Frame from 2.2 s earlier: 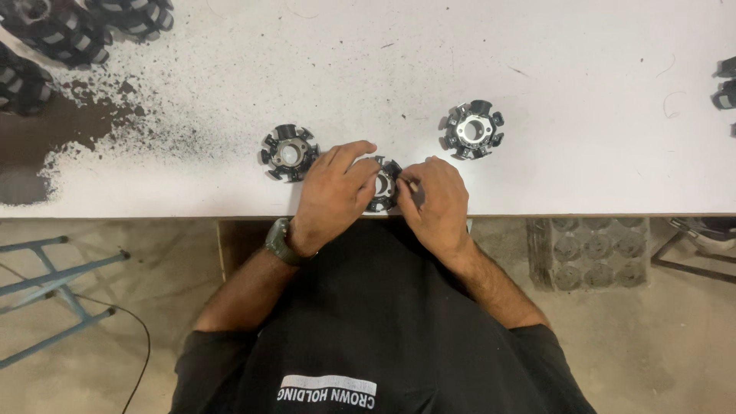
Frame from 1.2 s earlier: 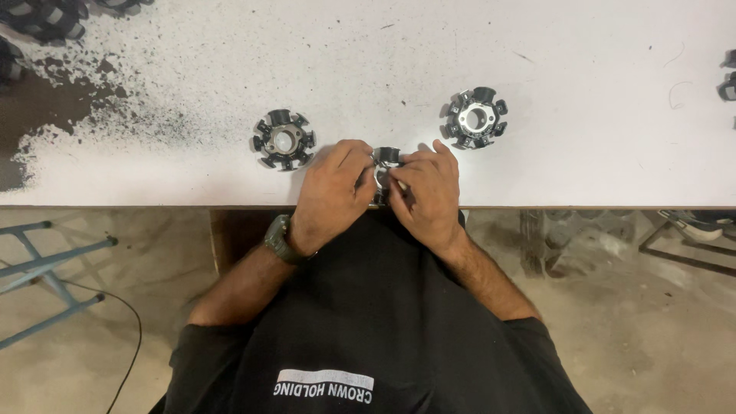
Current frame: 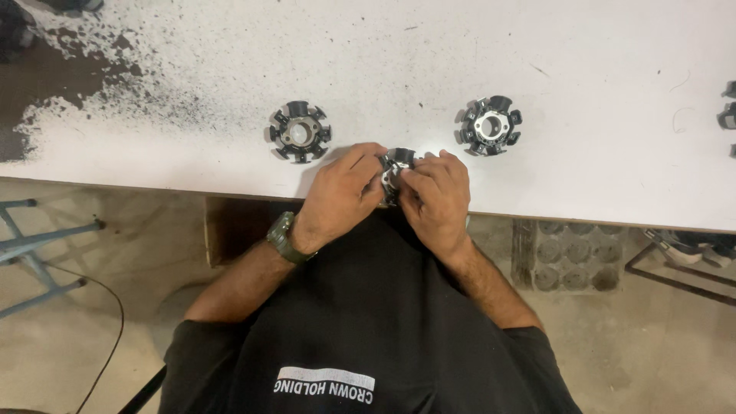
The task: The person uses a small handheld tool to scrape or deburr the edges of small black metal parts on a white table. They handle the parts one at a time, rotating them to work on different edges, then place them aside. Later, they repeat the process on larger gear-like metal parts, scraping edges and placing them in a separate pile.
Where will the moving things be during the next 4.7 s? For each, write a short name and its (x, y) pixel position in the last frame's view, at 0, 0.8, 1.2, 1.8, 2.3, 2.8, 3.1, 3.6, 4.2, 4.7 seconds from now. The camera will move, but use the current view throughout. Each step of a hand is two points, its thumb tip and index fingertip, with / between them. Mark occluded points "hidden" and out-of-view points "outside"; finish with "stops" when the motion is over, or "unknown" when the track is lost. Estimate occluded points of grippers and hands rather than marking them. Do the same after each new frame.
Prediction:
small scraping blade: (404, 175) (428, 173) (404, 172) (399, 177) (394, 178) (397, 179) (398, 177) (406, 170) stops
black gear-like stator core: (394, 177) (493, 150) stops
black gear-like stator core: (299, 132) (368, 164) (364, 165) (370, 166) (371, 166) (372, 166) (371, 166) (373, 168) (375, 174) (379, 175)
left hand: (377, 179)/(375, 170) (374, 187)/(366, 147) (317, 174)/(312, 165) (370, 167)/(368, 154) (376, 169)/(374, 159) (371, 167)/(368, 161) (368, 165)/(361, 159) (372, 164)/(372, 146) (370, 164)/(373, 153) (372, 167)/(375, 156)
right hand: (404, 180)/(407, 174) (427, 180)/(436, 174) (397, 168)/(401, 161) (392, 177)/(396, 167) (389, 176)/(393, 167) (391, 177)/(393, 170) (394, 176)/(394, 169) (399, 166)/(402, 160) (397, 170)/(401, 162) (396, 173)/(402, 167)

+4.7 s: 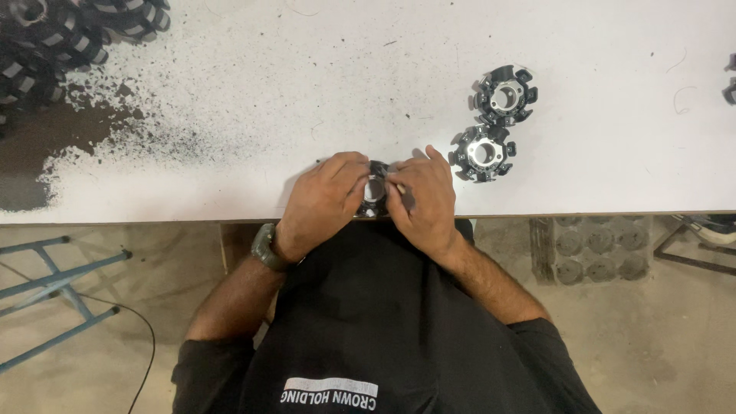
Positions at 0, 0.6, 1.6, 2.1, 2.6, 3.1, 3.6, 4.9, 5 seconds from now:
small scraping blade: (398, 185) (388, 197) (511, 134) (444, 170) (433, 180) (398, 188) (396, 195) (392, 193) (399, 196)
black gear-like stator core: (371, 189) (372, 190) (490, 136) (504, 130) stops
black gear-like stator core: hidden hidden hidden (195, 83) (365, 177) (368, 181) stops
left hand: (365, 181)/(367, 169) (353, 188)/(356, 180) unknown
right hand: (390, 184)/(394, 178) (382, 194)/(385, 189) (503, 137)/(511, 131) (447, 178)/(456, 172) (438, 188)/(446, 178) (396, 190)/(401, 181) (390, 193)/(392, 184) (392, 193)/(391, 186) (395, 193)/(397, 185)

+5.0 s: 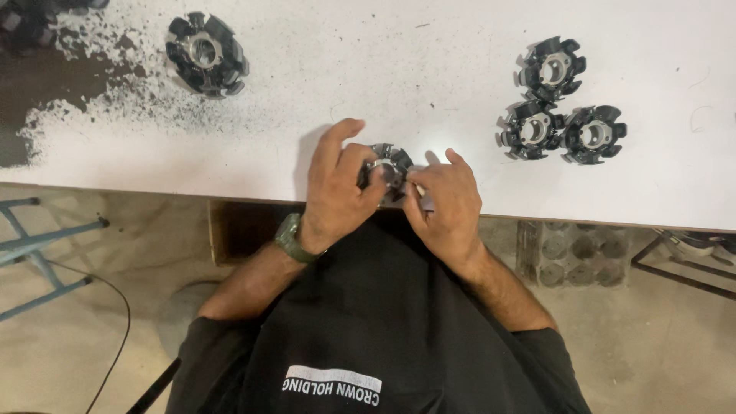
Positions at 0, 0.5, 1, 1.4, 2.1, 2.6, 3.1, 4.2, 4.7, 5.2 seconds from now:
small scraping blade: (416, 187) (417, 176) (418, 176) (416, 171) (407, 185) (407, 182) (507, 131) (400, 170) (402, 182) (399, 179)
black gear-like stator core: (385, 171) (386, 166) (385, 168) (386, 170) (390, 175) (390, 174) (478, 124) stops
black gear-like stator core: (204, 52) (204, 52) (204, 52) (204, 52) (204, 52) (204, 52) (222, 52) (371, 168) stops
left hand: (378, 167)/(371, 159) (384, 164)/(377, 149) (379, 155)/(381, 145) (383, 165)/(387, 153) (373, 169)/(375, 160) (361, 163)/(358, 151) (267, 71)/(207, 1) (359, 190)/(358, 176) (373, 167)/(371, 158) (379, 167)/(374, 162)
right hand: (411, 184)/(416, 175) (410, 172)/(415, 166) (409, 171)/(414, 166) (408, 171)/(412, 163) (400, 181)/(404, 176) (408, 180)/(410, 171) (497, 139)/(508, 132) (400, 174)/(404, 164) (396, 178)/(400, 171) (394, 177)/(398, 168)

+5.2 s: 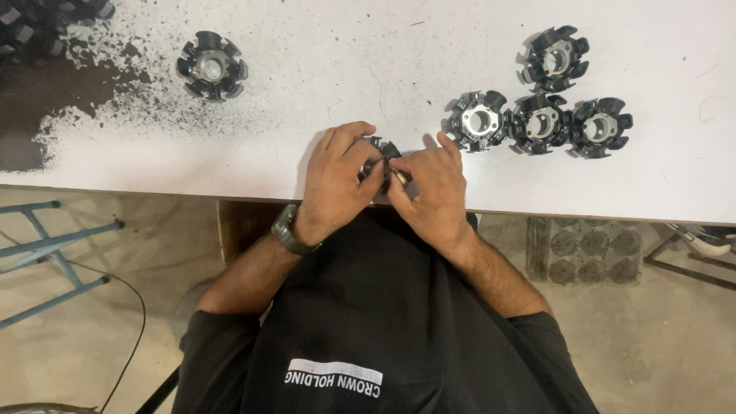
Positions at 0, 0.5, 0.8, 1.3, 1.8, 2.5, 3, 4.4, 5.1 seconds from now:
small scraping blade: (399, 176) (405, 180) (400, 180) (415, 173) (408, 170) (403, 174) (398, 186) (476, 134) (383, 173)
black gear-like stator core: (376, 166) (377, 166) (378, 165) (376, 168) (378, 168) (379, 175) (381, 175) (463, 119) (465, 118)
black gear-like stator core: (210, 66) (210, 66) (210, 66) (210, 66) (210, 66) (210, 66) (210, 66) (353, 164) (356, 162)
left hand: (379, 165)/(374, 160) (375, 164)/(369, 160) (375, 165)/(371, 160) (362, 162)/(353, 154) (372, 163)/(368, 148) (371, 163)/(373, 153) (362, 170)/(364, 162) (365, 196)/(359, 124) (357, 164)/(353, 153)
right hand: (395, 174)/(397, 165) (398, 178)/(401, 169) (395, 175)/(394, 166) (407, 171)/(411, 164) (400, 166)/(402, 161) (395, 174)/(399, 165) (390, 182)/(393, 174) (466, 135)/(476, 129) (378, 172)/(379, 163)

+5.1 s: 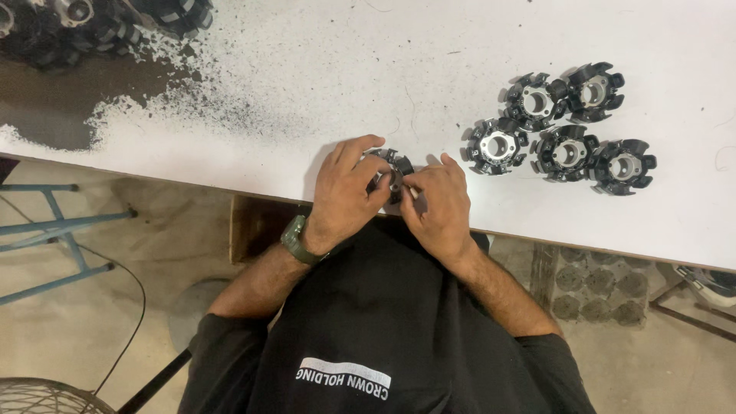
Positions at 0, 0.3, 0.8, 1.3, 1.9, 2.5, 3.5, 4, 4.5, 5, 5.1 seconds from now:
small scraping blade: (411, 190) (411, 189) (412, 193) (419, 192) (417, 185) (412, 192) (407, 194) (447, 170) (575, 117) (535, 171) (525, 173)
black gear-like stator core: (386, 176) (387, 179) (387, 180) (387, 178) (386, 179) (392, 186) (392, 184) (430, 165) (571, 117) (591, 114) (591, 114)
black gear-like stator core: hidden hidden hidden hidden hidden hidden hidden hidden hidden (265, 14) (268, 38)
short stack of black stator cores: hidden hidden hidden hidden hidden hidden hidden hidden hidden (274, 26) (277, 55)
right hand: (405, 188)/(408, 180) (405, 189)/(409, 179) (406, 191)/(410, 183) (412, 187)/(417, 181) (409, 182)/(415, 175) (407, 191)/(411, 184) (402, 192)/(405, 186) (436, 166)/(439, 161) (565, 122)/(577, 118) (529, 177)/(544, 170) (522, 179)/(535, 173)

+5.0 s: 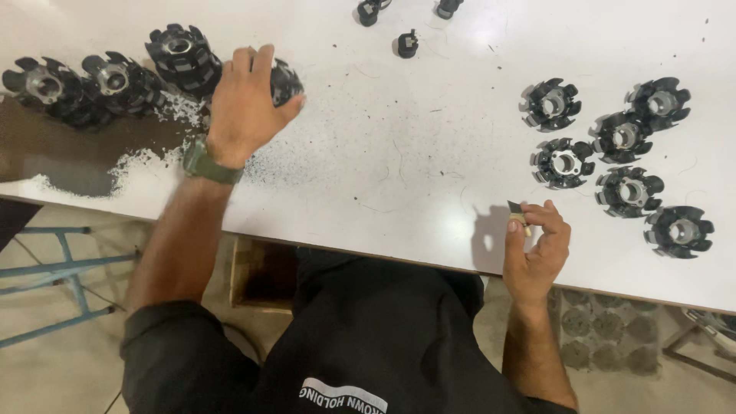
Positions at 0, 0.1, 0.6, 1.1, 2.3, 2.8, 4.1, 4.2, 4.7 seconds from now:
small scraping blade: (519, 216) (509, 219) (452, 238) (424, 249) (420, 246) (427, 238) (418, 246) stops
black gear-like stator core: (274, 83) (275, 103) (401, 226) (399, 231) (398, 230) (397, 230) (403, 235) stops
short stack of black stator cores: (279, 94) (281, 119) stops
left hand: (302, 103)/(268, 38) (302, 121)/(272, 48) (421, 244)/(416, 198) (400, 233)/(399, 223) (398, 231)/(391, 227) (395, 223)/(393, 212) (391, 228)/(391, 218) (392, 231)/(392, 219) (390, 236)/(388, 227)
right hand: (514, 222)/(527, 215) (507, 224)/(518, 218) (449, 242)/(461, 235) (417, 245)/(422, 237) (416, 244)/(418, 236) (420, 234)/(426, 228) (411, 241)/(415, 236) (411, 241)/(416, 235) (411, 245)/(416, 241)

